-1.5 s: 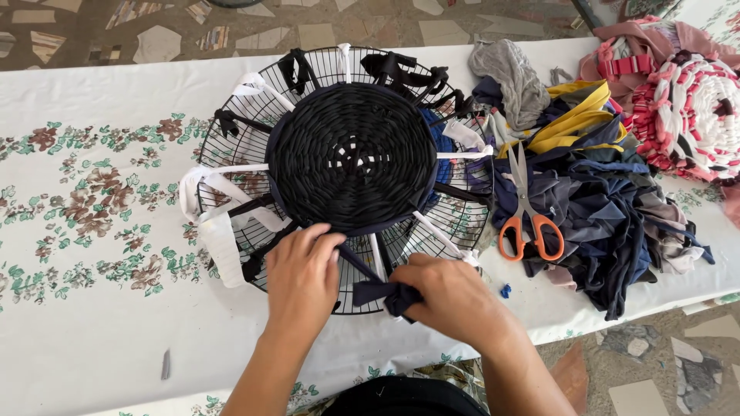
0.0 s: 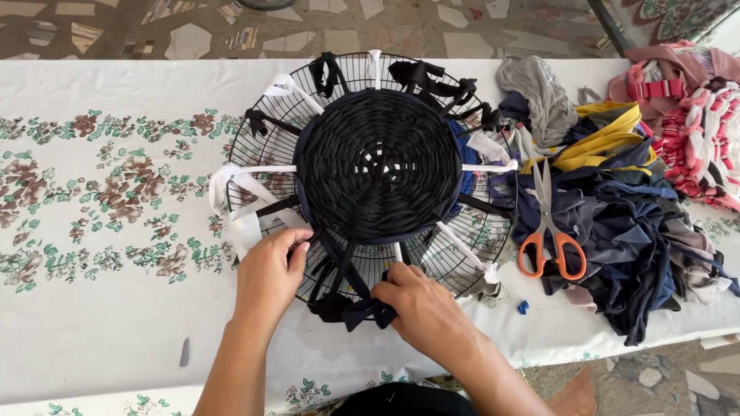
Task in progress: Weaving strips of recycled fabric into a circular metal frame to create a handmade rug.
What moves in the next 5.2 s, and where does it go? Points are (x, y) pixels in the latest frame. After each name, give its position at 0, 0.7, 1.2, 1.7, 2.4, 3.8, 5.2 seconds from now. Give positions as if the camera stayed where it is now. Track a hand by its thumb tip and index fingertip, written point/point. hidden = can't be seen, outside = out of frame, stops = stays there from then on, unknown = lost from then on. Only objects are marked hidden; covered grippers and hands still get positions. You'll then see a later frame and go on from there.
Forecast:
bunched navy fabric strip: (370, 309) (361, 281) (382, 271) (460, 273) (442, 271) (375, 279) (498, 215)
left hand: (305, 242)/(306, 236) (350, 294)/(356, 254) (367, 276)/(371, 248) (272, 251)/(286, 236) (418, 306)/(437, 287) (367, 298)/(372, 263) (313, 265)/(333, 243)
right hand: (402, 314)/(378, 296) (372, 289)/(366, 269) (373, 293)/(368, 237) (466, 285)/(449, 266) (436, 278)/(439, 259) (390, 289)/(384, 266) (505, 224)/(508, 202)

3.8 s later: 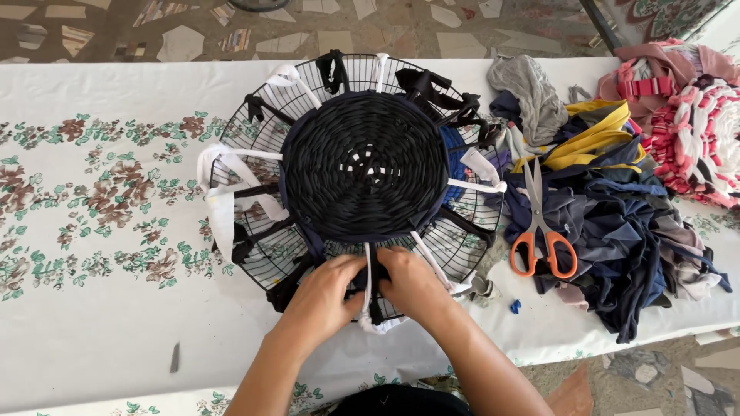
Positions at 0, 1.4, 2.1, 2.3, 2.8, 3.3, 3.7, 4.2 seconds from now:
circular wire frame with black woven rug: (364, 169) (366, 170) (359, 165) (362, 161) (360, 161) (364, 166) (361, 164) (361, 154)
bunched navy fabric strip: (370, 277) (491, 213) (471, 228) (433, 241) (420, 245) (405, 253) (462, 237) (437, 238)
left hand: (362, 296)/(367, 262) (307, 263)/(327, 241) (338, 288)/(332, 281) (354, 277)/(355, 268) (408, 273)/(400, 270) (390, 288)/(387, 274) (338, 277)/(328, 276) (380, 278)/(383, 265)
right hand: (385, 287)/(379, 265) (499, 222)/(502, 199) (475, 239)/(474, 213) (442, 253)/(438, 226) (445, 252)/(442, 236) (417, 263)/(412, 243) (479, 244)/(480, 221) (444, 250)/(443, 221)

